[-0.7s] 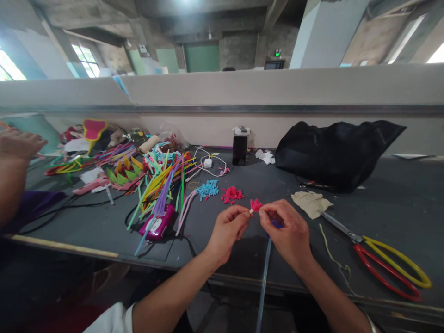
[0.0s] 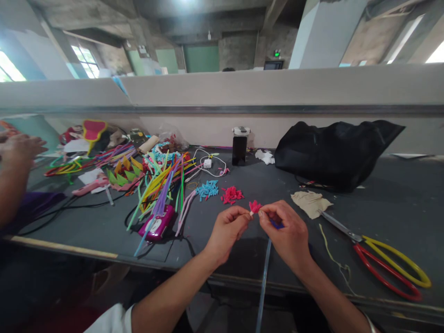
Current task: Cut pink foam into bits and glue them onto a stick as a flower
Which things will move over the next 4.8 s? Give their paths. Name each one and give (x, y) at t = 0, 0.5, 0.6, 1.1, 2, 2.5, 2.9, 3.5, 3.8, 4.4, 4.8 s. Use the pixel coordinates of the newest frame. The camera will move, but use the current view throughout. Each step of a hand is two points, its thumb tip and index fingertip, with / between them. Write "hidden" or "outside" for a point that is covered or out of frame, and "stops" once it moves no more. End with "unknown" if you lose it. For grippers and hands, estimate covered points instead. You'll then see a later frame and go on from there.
white stick with pink foam flower: (253, 210) (252, 210) (252, 209) (251, 205) (255, 211) (256, 212) (253, 209) (245, 204) (241, 203) (219, 191) (220, 192)
left hand: (252, 216)/(251, 220) (252, 216)/(252, 220) (251, 215)/(251, 219) (249, 209)/(251, 215) (256, 216)/(255, 220) (255, 218)/(256, 222) (251, 212)/(254, 219) (243, 208)/(247, 215) (239, 208)/(243, 214) (221, 195)/(222, 199) (221, 195)/(224, 200)
right hand: (264, 212)/(262, 217) (263, 212)/(261, 215) (262, 211)/(262, 213) (267, 213)/(266, 212) (266, 214)/(265, 215) (267, 212)/(267, 216) (272, 210)/(272, 213) (268, 209)/(268, 212) (262, 208)/(262, 211) (245, 203)/(242, 203) (233, 203)/(234, 202)

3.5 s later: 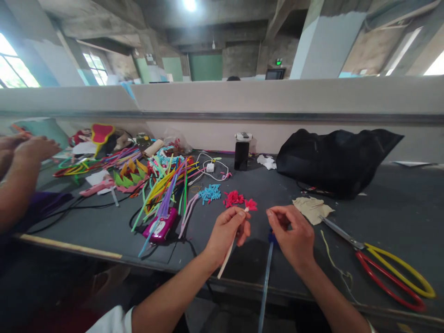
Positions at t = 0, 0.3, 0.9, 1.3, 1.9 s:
white stick with pink foam flower: (248, 208) (244, 207) (223, 194) (224, 195) (248, 204)
left hand: (246, 212)/(249, 219) (242, 211)/(245, 217) (225, 198)/(226, 203) (225, 199)/(227, 203) (246, 208)/(249, 212)
right hand: (270, 213)/(270, 216) (264, 212)/(264, 215) (247, 207)/(244, 207) (235, 206)/(237, 206) (255, 220)/(250, 219)

